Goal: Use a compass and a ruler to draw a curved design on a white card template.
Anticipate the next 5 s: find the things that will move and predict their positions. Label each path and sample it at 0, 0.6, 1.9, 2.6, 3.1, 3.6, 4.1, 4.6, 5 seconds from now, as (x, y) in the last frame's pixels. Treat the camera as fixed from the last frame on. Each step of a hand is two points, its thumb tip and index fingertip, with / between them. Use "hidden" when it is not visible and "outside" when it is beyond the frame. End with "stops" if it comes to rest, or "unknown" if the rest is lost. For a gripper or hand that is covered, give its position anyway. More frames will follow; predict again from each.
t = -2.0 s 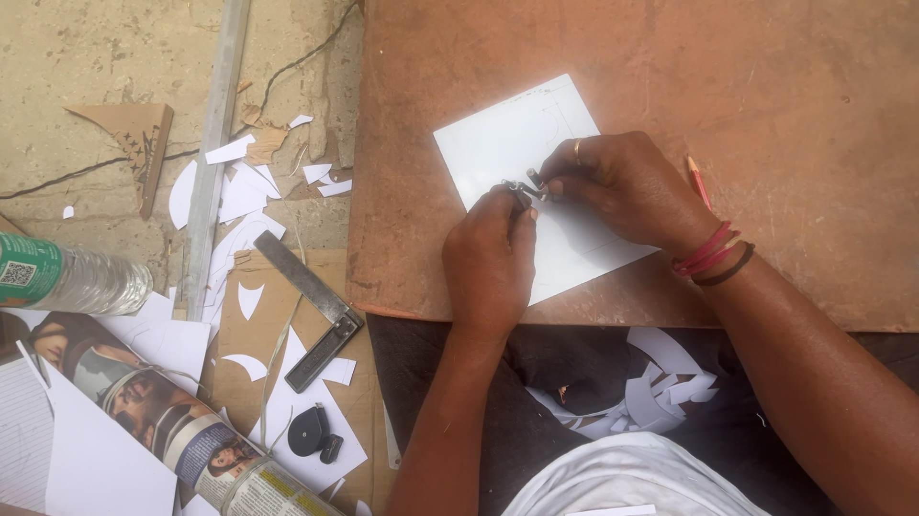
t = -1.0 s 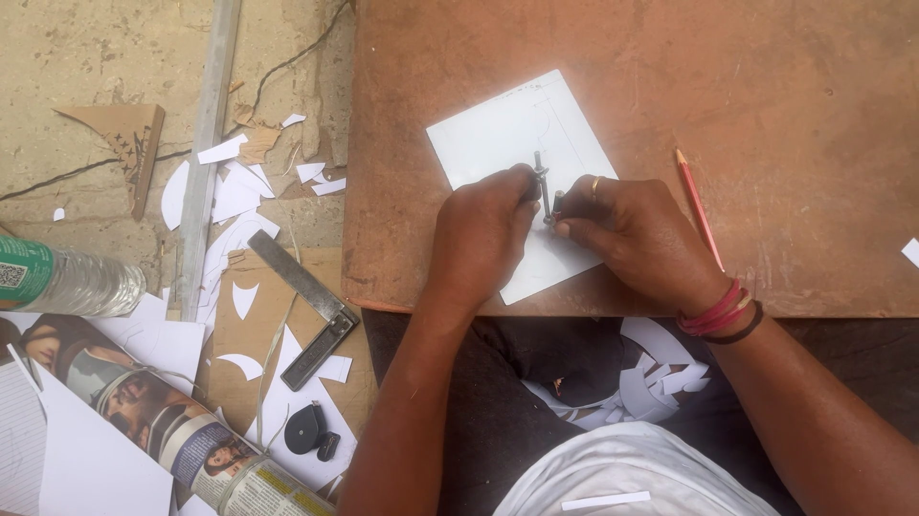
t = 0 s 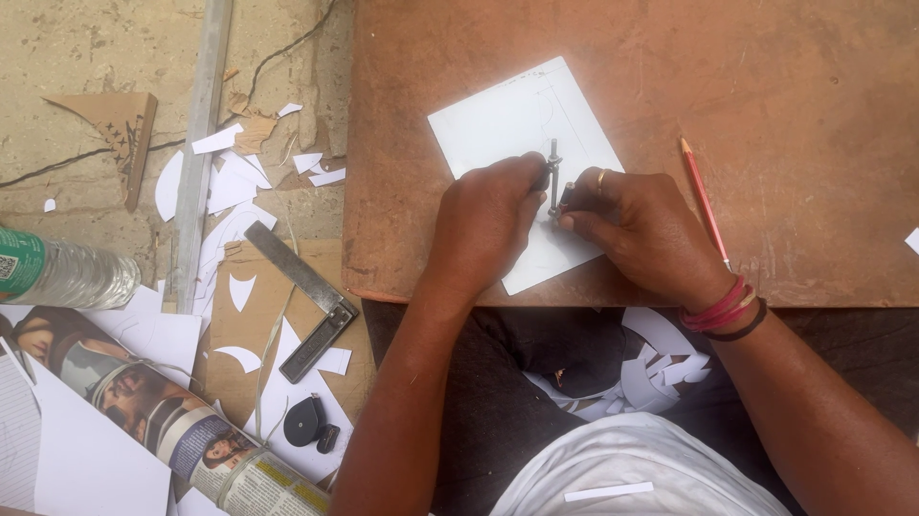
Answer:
metal drawing compass: (554, 188) (538, 171) (539, 171) (561, 187) (555, 186) (540, 169) (531, 165) (544, 164) (555, 174)
left hand: (538, 188)/(535, 186) (536, 192)/(530, 190) (537, 194)/(530, 195) (544, 184)/(546, 180) (541, 184)/(544, 181) (538, 187)/(534, 181) (536, 186)/(531, 189) (536, 181)/(536, 171) (535, 178)/(545, 157)
right hand: (564, 221)/(562, 212) (566, 172)/(556, 164) (560, 171)/(552, 164) (577, 215)/(572, 202) (573, 219)/(570, 208) (571, 167)/(562, 158) (555, 156)/(545, 153) (574, 171)/(566, 162) (575, 205)/(576, 192)

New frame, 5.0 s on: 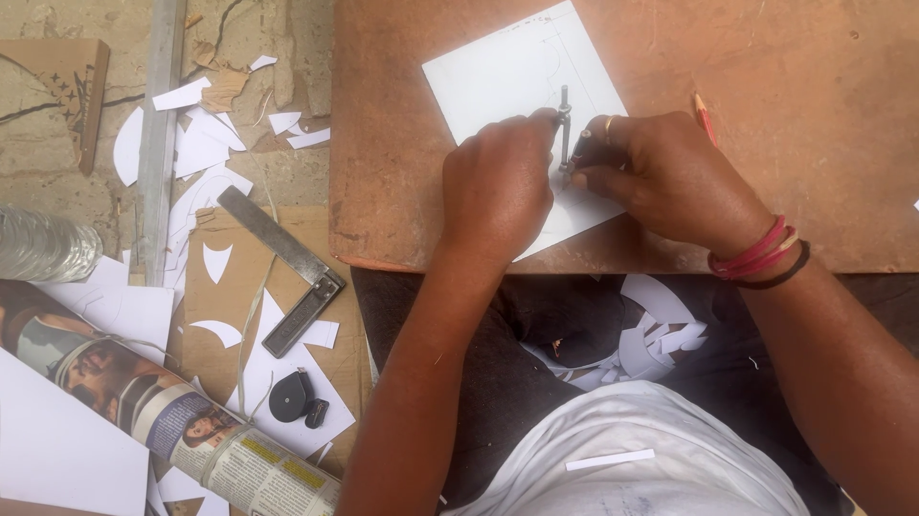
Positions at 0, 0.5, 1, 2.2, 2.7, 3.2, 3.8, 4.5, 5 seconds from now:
white card template: (540, 128) (540, 128) (534, 125) (547, 223) (608, 117) (651, 39) (634, 45) (710, 9) (699, 34)
metal drawing compass: (566, 143) (577, 134) (758, 82) (786, 73) stops
red pencil with black end: (707, 123) (707, 123) (707, 123) (768, 199) (848, 63) outside outside outside outside
left hand: (534, 149)/(546, 127) (546, 147)/(545, 140) (535, 267)/(477, 170) (483, 312)/(504, 316) (504, 268)/(538, 252) (558, 237)/(582, 216) (556, 247)/(580, 219) (649, 95)/outside (632, 111)/outside
right hand: (578, 179)/(578, 166) (584, 172)/(581, 148) (777, 113)/(770, 95) (744, 261)/(753, 242) (724, 160)/(728, 115) (693, 75)/(767, 5) (684, 114)/outside (764, 83)/(804, 40) (745, 103)/(784, 66)

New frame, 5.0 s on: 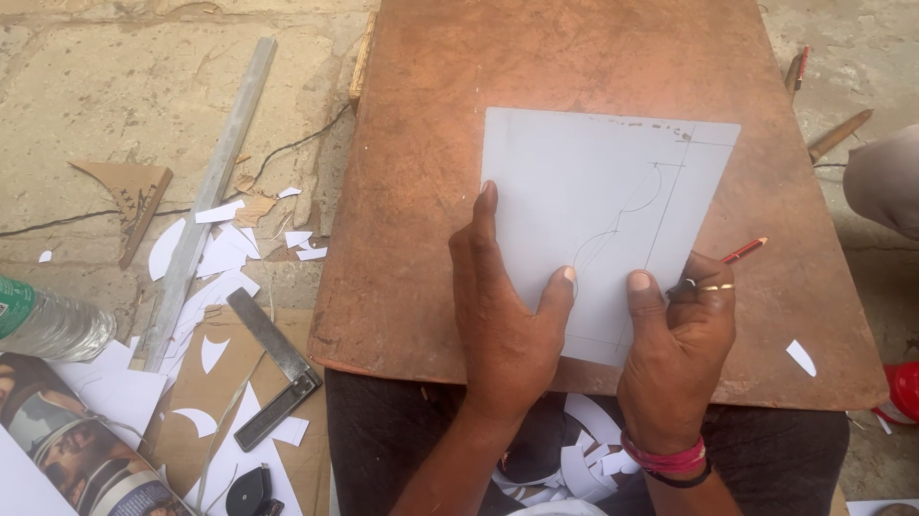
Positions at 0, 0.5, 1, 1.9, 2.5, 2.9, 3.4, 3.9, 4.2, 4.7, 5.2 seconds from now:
white card template: (600, 234) (603, 238) (594, 242) (593, 244) (610, 205) (503, 320) (516, 349) (515, 351) (514, 354) (531, 345) (534, 346)
red pencil with black end: (719, 264) (725, 268) (722, 269) (721, 271) (720, 260) (694, 290) (665, 325) (625, 323) (617, 320) (642, 346) (638, 364)
left hand: (566, 274)/(485, 183) (567, 289)/(494, 188) (559, 274)/(487, 195) (550, 276)/(484, 205) (551, 324)/(569, 297) (455, 228)/(464, 217) (533, 254)/(525, 242) (476, 491)/(474, 490) (526, 452)/(538, 449) (527, 452)/(535, 441) (523, 452)/(524, 429)
right hand: (639, 276)/(659, 255) (637, 283)/(661, 260) (635, 283)/(657, 262) (637, 285)/(661, 266) (685, 290)/(688, 272) unknown

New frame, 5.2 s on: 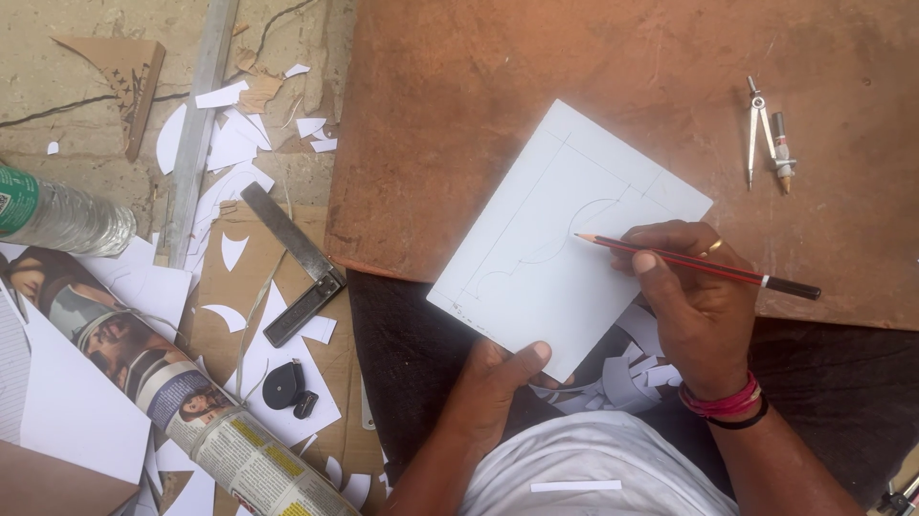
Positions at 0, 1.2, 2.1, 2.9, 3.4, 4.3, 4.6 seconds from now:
red pencil with black end: (698, 264) (683, 261) (680, 264) (688, 248) stops
right hand: (643, 256)/(639, 242) (626, 257)/(623, 243) (623, 259)/(617, 246) (630, 242)/(627, 230) (631, 243)/(626, 231) (633, 240)/(630, 227) (629, 245)/(625, 233)

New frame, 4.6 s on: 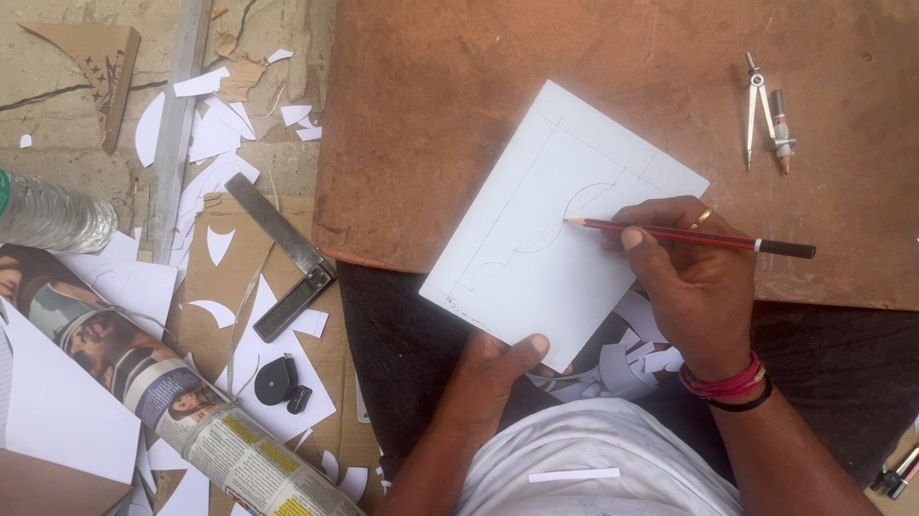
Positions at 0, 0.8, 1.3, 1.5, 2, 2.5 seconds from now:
white card template: (560, 226) (556, 225) outside outside outside outside
red pencil with black end: (689, 235) (703, 251) (767, 217) (721, 207) (697, 208) (694, 200)
left hand: (544, 342)/(546, 318) (535, 335)/(540, 307) outside outside outside outside
right hand: (630, 232)/(626, 220) (644, 254)/(640, 241) (746, 238)/(737, 218) (708, 227)/(699, 213) (672, 238)/(670, 223) (670, 231)/(670, 216)

